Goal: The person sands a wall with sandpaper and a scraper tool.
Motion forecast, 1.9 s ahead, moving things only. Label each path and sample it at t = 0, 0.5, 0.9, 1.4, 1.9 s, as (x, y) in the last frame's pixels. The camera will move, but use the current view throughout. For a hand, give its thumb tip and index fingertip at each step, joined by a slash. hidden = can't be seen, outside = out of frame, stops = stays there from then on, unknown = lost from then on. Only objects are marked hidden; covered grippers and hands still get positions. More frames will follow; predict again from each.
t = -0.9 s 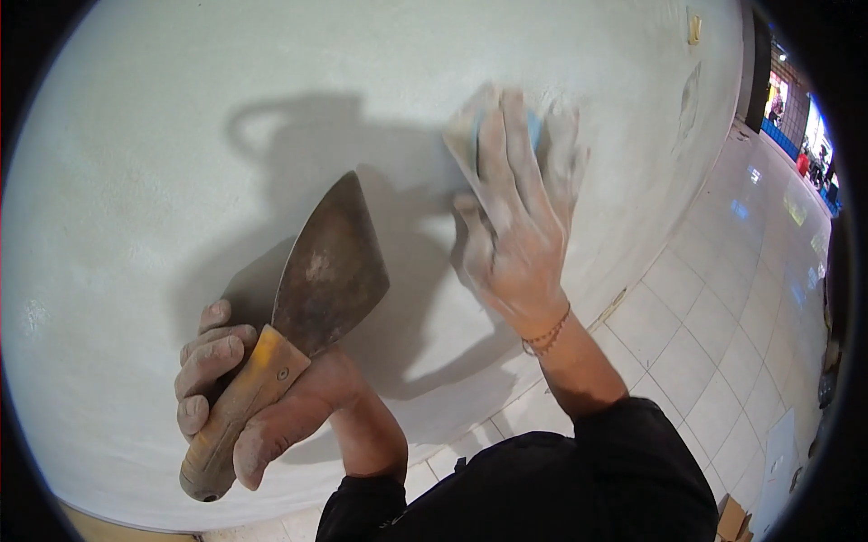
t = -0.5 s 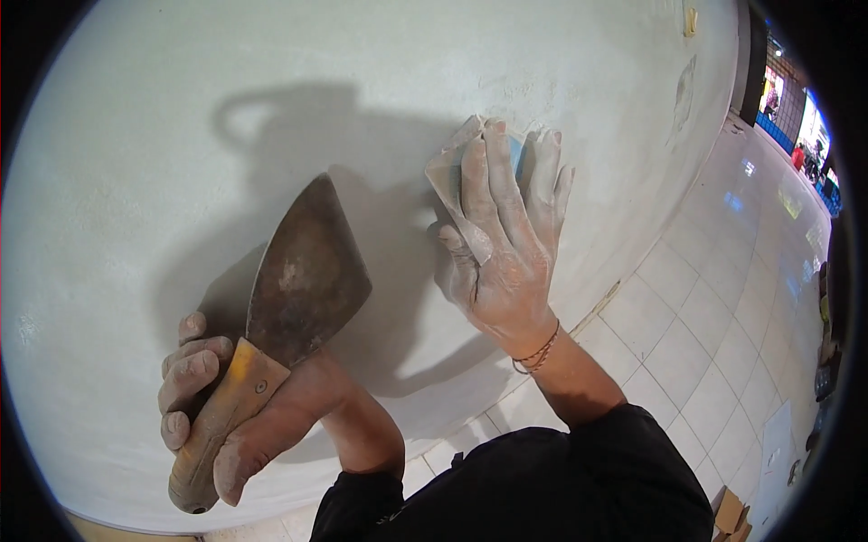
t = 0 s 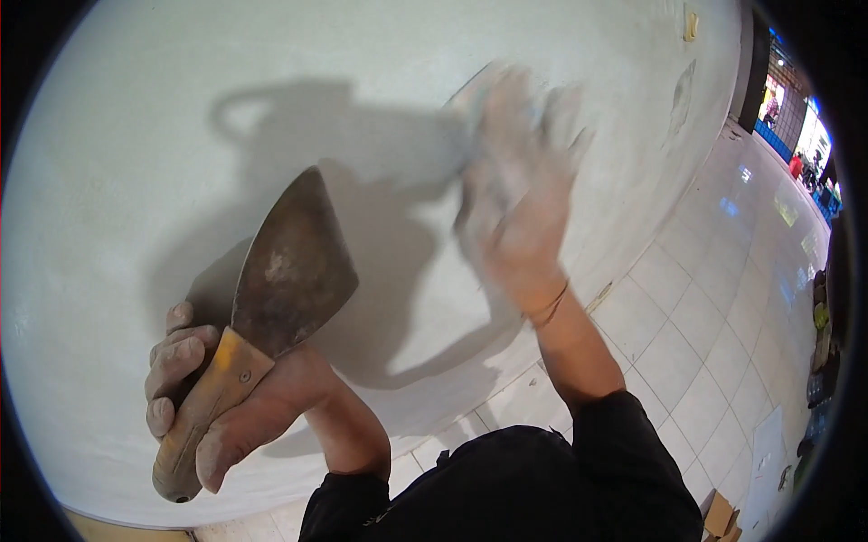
metal scraper with wooden handle: (258, 335) (272, 315) (257, 322) (250, 285) (300, 271)
dusty blue sandpaper piece: (499, 119) (463, 160) (521, 124) (422, 141) (494, 100)
left hand: (221, 494)/(164, 396) (220, 478)/(161, 360) (204, 479)/(155, 361) (180, 457)/(153, 323) (203, 424)/(192, 288)
right hand: (463, 172)/(463, 115) (463, 180)/(466, 128) (520, 155)/(517, 97) (455, 155)/(446, 99) (453, 137)/(465, 70)

